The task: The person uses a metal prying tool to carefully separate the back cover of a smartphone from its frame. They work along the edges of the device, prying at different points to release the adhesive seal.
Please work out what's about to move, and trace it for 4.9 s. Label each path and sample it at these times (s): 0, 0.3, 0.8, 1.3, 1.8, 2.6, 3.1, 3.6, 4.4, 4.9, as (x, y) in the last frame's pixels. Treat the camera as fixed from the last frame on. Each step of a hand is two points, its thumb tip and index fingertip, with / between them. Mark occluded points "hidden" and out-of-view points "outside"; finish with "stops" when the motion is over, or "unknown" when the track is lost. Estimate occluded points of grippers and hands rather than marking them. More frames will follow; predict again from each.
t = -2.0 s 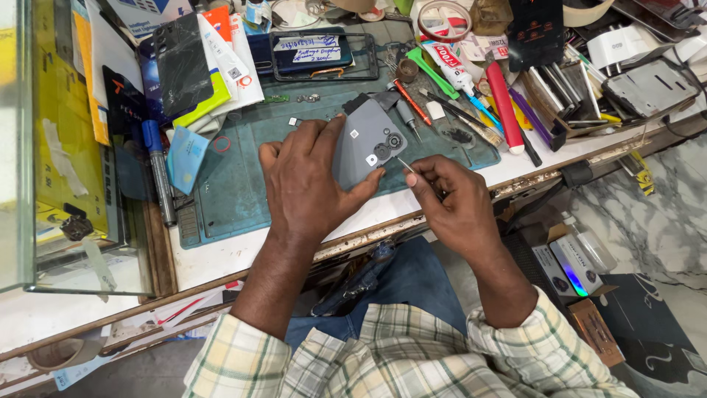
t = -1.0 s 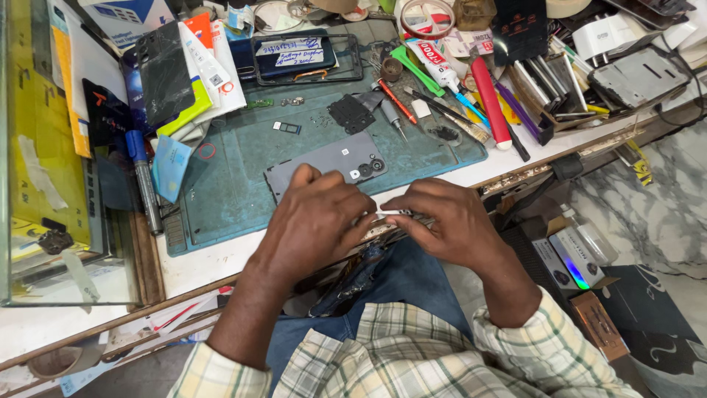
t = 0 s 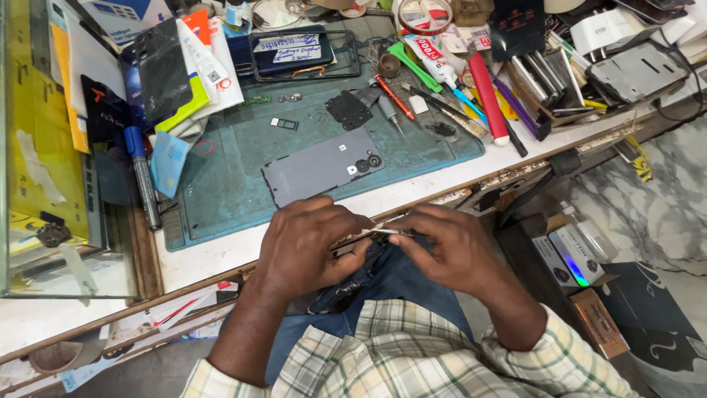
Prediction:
thin metal prying tool: (387, 231) (385, 239) (373, 239) (431, 189) (396, 167) (368, 178) (365, 180) (360, 180) stops
left hand: (360, 248)/(361, 231) (360, 245)/(355, 238) (350, 238)/(340, 238) (343, 261)/(328, 260) (304, 205)/(283, 166) (315, 193)/(290, 157) stops
right hand: (393, 241)/(394, 224) (387, 247)/(383, 234) (386, 248)/(384, 235) (433, 195)/(433, 185) (404, 174)/(391, 161) (392, 180)/(384, 173) (390, 179)/(379, 174) (387, 178)/(373, 176) (382, 180)/(372, 173) (376, 181)/(362, 173)

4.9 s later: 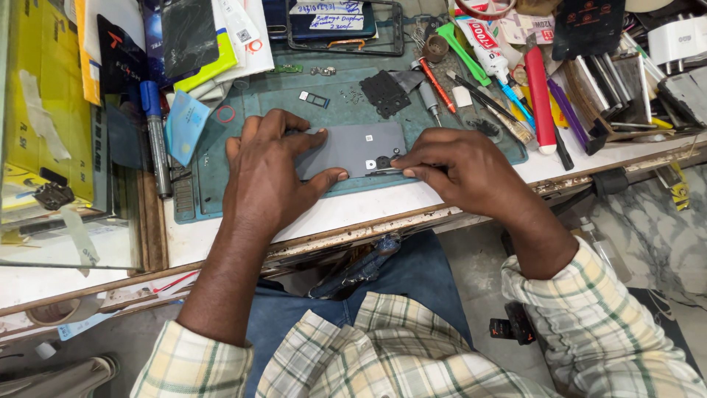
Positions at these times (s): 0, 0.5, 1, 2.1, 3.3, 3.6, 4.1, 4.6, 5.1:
gray smartphone back cover: (349, 151) (349, 152) (351, 154) (351, 150) (349, 151) (349, 150) (338, 147) stops
thin metal prying tool: (391, 170) (391, 167) (409, 168) (394, 172) (398, 166) (395, 172) (366, 170) (355, 169) (386, 165)
left hand: (343, 182)/(320, 139) (342, 182)/(320, 140) (344, 182)/(323, 139) (344, 182)/(322, 139) (344, 180)/(321, 137) (344, 179)/(325, 141) (326, 165)/(331, 159) (335, 177)/(329, 169) (286, 134)/(273, 150)
right hand: (410, 174)/(396, 164) (402, 173)/(396, 161) (417, 175)/(416, 162) (414, 174)/(409, 168) (406, 170)/(406, 160) (404, 176)/(404, 167) (372, 174)/(371, 164) (365, 175)/(364, 165) (396, 172)/(390, 161)

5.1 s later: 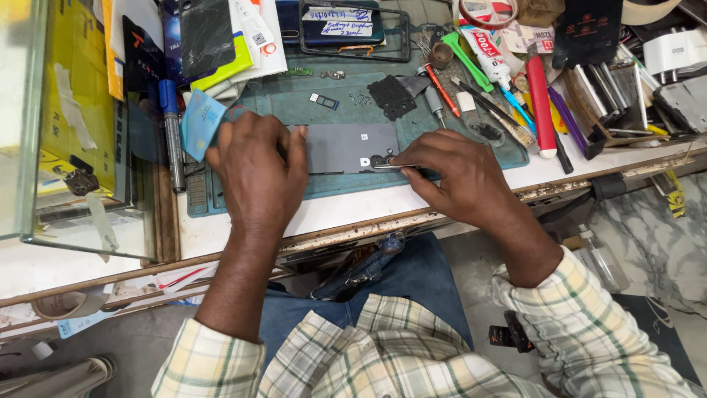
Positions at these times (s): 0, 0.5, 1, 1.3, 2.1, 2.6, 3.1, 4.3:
thin metal prying tool: (395, 166) (388, 170) (383, 171) (382, 171) (390, 171) (381, 172) stops
left hand: (299, 135)/(286, 149) (335, 163)/(291, 129) (334, 164)/(293, 130) stops
right hand: (405, 173)/(399, 163) (404, 176)/(400, 168) (406, 180)/(395, 172) (404, 177)/(391, 169) (405, 177)/(399, 169) (410, 180)/(391, 169) (408, 187)/(388, 169) (405, 184)/(384, 170)

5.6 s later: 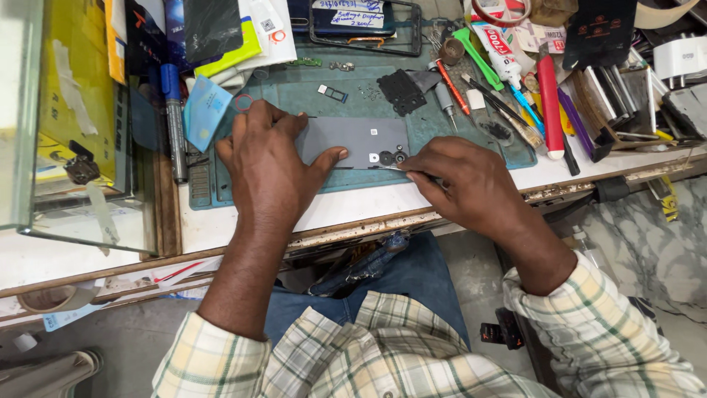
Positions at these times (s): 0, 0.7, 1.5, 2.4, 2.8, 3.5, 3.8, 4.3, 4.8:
thin metal prying tool: (397, 169) (390, 170) (398, 171) (390, 169) (419, 152) (389, 170) (385, 170) stops
right hand: (413, 178)/(408, 167) (409, 178)/(403, 171) (411, 177)/(405, 169) (408, 176)/(405, 169) (423, 155)/(419, 145) (406, 176)/(400, 167) (402, 177)/(394, 167) (409, 179)/(391, 167) (406, 181)/(389, 167)

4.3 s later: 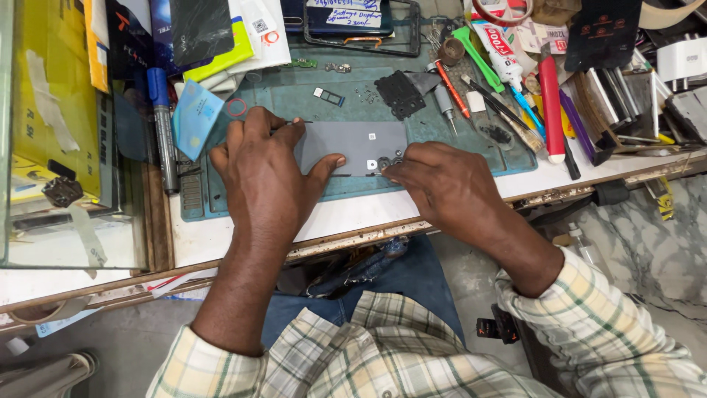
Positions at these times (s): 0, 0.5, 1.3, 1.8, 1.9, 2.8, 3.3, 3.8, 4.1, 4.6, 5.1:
thin metal prying tool: (380, 174) (378, 171) (390, 173) (377, 191) (376, 187) (394, 174) (388, 173) (382, 175) (380, 174) stops
left hand: (339, 164)/(298, 126) (340, 162)/(299, 123) (333, 152)/(299, 129) (365, 199)/(357, 193) (359, 191)/(352, 189) (343, 163)/(283, 120) stops
right hand: (405, 183)/(387, 171) (402, 185)/(385, 170) (398, 180)/(395, 170) (383, 197)/(382, 181) (385, 196)/(383, 180) (410, 181)/(400, 169) (410, 180)/(397, 173) (412, 183)/(393, 174) (409, 185)/(391, 173) (406, 188)/(388, 172) (396, 179)/(383, 164)

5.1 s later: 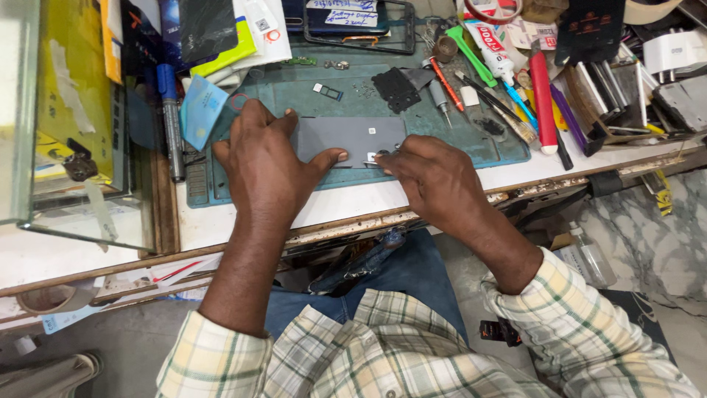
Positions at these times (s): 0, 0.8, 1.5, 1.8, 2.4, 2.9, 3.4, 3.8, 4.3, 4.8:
gray smartphone back cover: (350, 143) (347, 143) (335, 148) (335, 148) (335, 146) (338, 144) (341, 145) (341, 145) (335, 149) (335, 149)
thin metal prying tool: (373, 165) (372, 155) (354, 162) (366, 167) (354, 171) (349, 169) (345, 169) (341, 169) (346, 166) (354, 169)
left hand: (343, 158)/(288, 117) (342, 159)/(288, 118) (339, 162)/(333, 159) (272, 122)/(265, 136) (284, 158)/(276, 136) (288, 158)/(282, 136) (288, 158)/(286, 138) (287, 157)/(283, 138) (296, 159)/(293, 133) (297, 168)/(297, 171)
right hand: (392, 171)/(379, 157) (385, 163)/(378, 148) (363, 171)/(355, 155) (375, 174)/(365, 162) (375, 178)/(362, 168) (376, 175)/(358, 167) (376, 181)/(355, 168) (360, 177)/(350, 166) (354, 172)/(349, 162) (361, 175)/(359, 164)

